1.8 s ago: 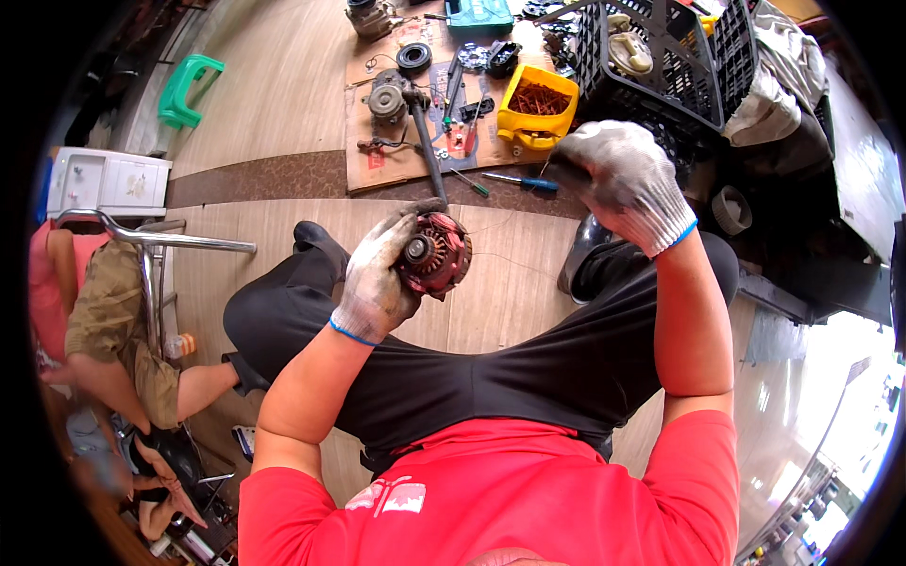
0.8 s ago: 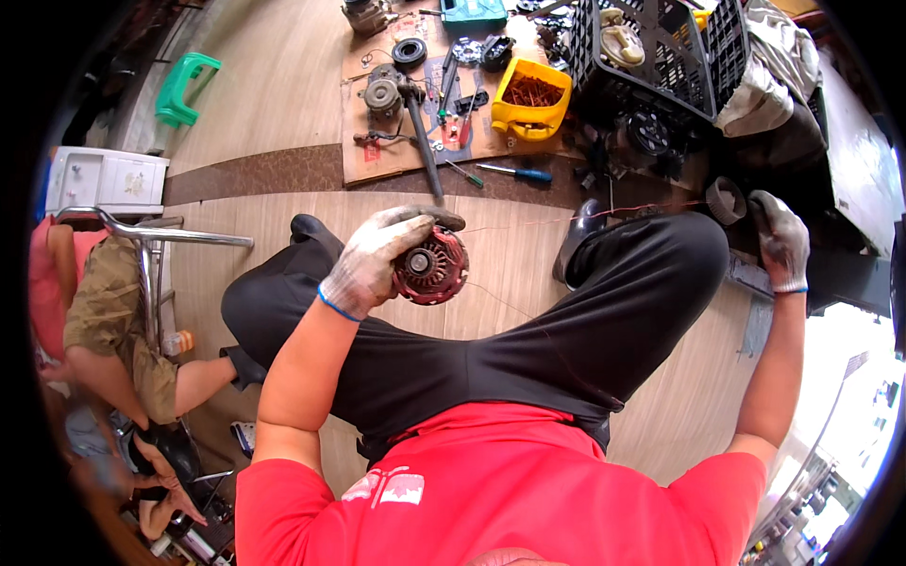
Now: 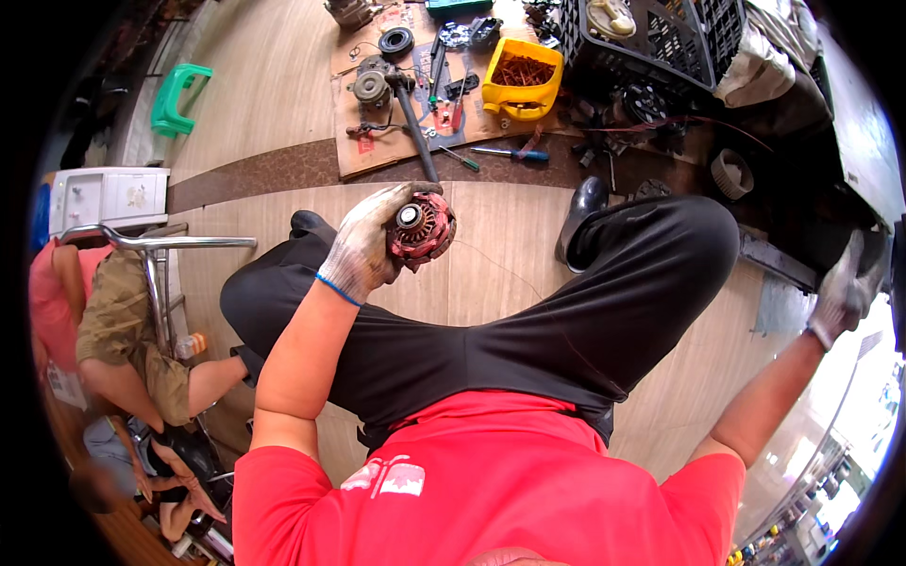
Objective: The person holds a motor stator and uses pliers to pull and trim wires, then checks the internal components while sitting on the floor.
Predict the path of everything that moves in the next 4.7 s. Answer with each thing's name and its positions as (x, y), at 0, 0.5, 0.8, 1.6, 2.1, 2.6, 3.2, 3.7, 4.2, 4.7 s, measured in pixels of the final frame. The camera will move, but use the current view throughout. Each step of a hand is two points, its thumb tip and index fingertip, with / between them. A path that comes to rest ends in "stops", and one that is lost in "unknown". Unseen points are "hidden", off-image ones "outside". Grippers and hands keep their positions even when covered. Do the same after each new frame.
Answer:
red motor stator: (422, 228) (420, 247) (413, 252) (380, 206) (373, 208) (390, 218) (411, 244) (427, 246) (415, 203) (410, 199)
thin copper wire: (644, 126) (479, 260) (478, 274) (417, 206) (417, 193) (439, 186) (476, 247) (448, 181) (483, 212) (452, 221)
left hand: (405, 187)/(426, 192) (404, 198)/(437, 200) (389, 198)/(436, 192) (351, 175)/(393, 165) (342, 179)/(391, 165) (361, 179)/(396, 172) (392, 198)/(423, 177) (398, 195)/(435, 179) (382, 180)/(408, 174) (378, 179)/(394, 169)
right hand: (852, 232)/(874, 229) (465, 239)/(436, 193) (459, 210)/(462, 201) (438, 223)/(437, 204) (450, 197)/(448, 182) (477, 189)/(473, 178) (468, 190)/(452, 139) (486, 166)/(475, 160) (471, 172)/(466, 133) (458, 221)/(468, 212)

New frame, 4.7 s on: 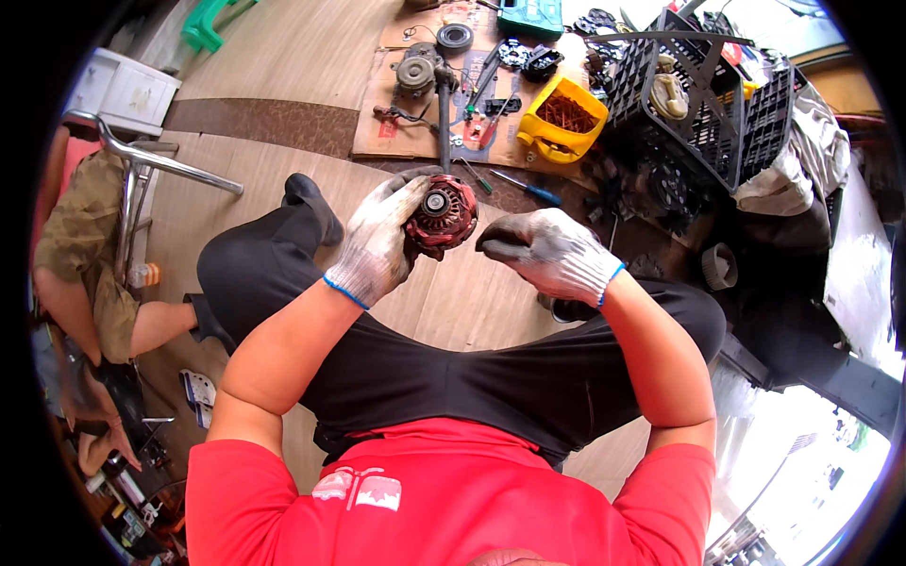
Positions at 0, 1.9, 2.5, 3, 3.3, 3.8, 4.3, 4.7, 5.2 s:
red motor stator: (442, 212) (346, 167) (395, 207) (447, 216) (438, 216) (446, 217) (453, 232) (438, 210) (438, 214)
thin copper wire: (478, 249) (582, 300) (486, 373) (493, 282) (479, 240) (485, 257) (494, 244) (474, 275) (485, 239)
left hand: (417, 181)/(434, 176) (336, 153)/(366, 144) (371, 180)/(410, 170) (416, 185)/(448, 175) (404, 185)/(434, 176) (415, 184)/(448, 182) (424, 194)/(447, 189) (405, 184)/(435, 179) (416, 185)/(429, 180)
right hand: (487, 253)/(494, 244) (700, 425)/(705, 422) (645, 514)/(649, 512) (538, 281)/(547, 250) (497, 277)/(483, 270) (501, 310)/(502, 268) (506, 258)/(507, 253) (509, 314)/(513, 313) (627, 301)/(627, 280)

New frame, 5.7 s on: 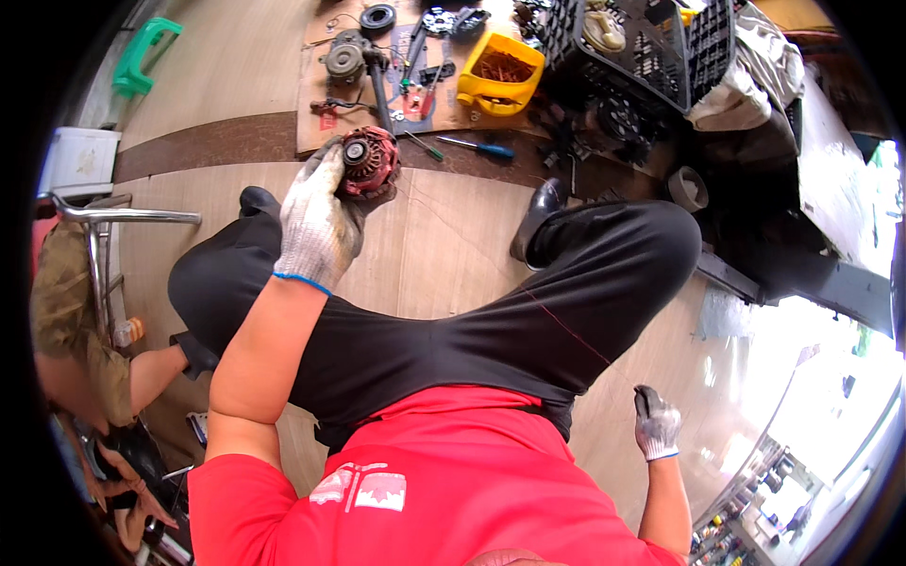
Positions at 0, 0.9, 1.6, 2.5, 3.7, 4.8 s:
red motor stator: (367, 161) (397, 166) (391, 176) (365, 160) (387, 171) (393, 182)
thin copper wire: (545, 311) (460, 200) (453, 171) (466, 215) (485, 348) (415, 233)
left hand: (336, 152)/(350, 137) (363, 151)/(376, 134) (356, 160)/(371, 142) (326, 148)/(354, 133) (349, 161)/(385, 146) (356, 162)/(379, 149)
right hand: (638, 398)/(638, 394) (548, 219)/(552, 174) (480, 174)/(491, 173) (534, 287)/(536, 277) (643, 485)/(645, 482) (460, 270)/(468, 263)

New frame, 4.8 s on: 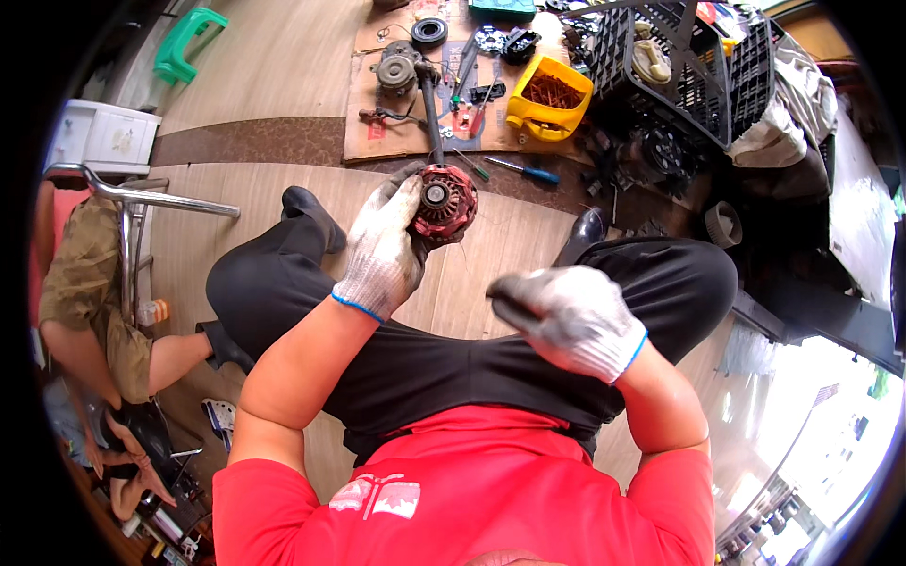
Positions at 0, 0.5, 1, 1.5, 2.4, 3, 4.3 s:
red motor stator: (443, 204) (454, 210) (413, 178) (408, 180) (451, 208) (443, 207) (380, 179)
thin copper wire: (464, 258) (592, 208) (541, 274) hidden hidden (474, 259) hidden
left hand: (408, 181)/(431, 170) (426, 184)/(440, 172) (380, 162)/(407, 150) (379, 166)/(415, 157) (415, 185)/(442, 170) (409, 189)/(429, 177) (372, 153)/(394, 151)
right hand: (507, 297)/(514, 290) (639, 221)/(641, 205) (642, 383)/(641, 373) (654, 516)/(655, 517) (482, 252)/(472, 250) (506, 310)/(505, 294) (651, 542)/(649, 543)

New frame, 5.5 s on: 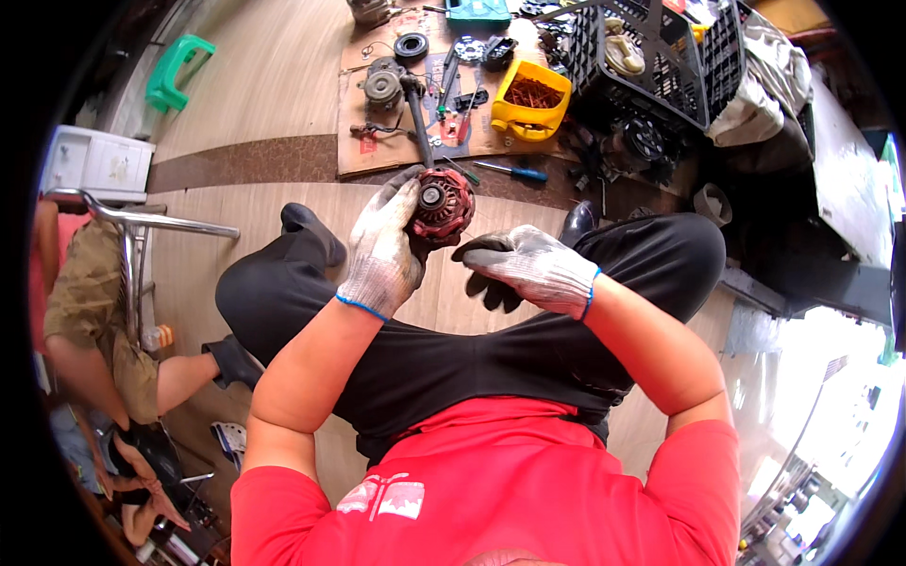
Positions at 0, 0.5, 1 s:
right hand: (469, 258)/(461, 265) (467, 270)/(471, 269) (558, 193)/(570, 191)

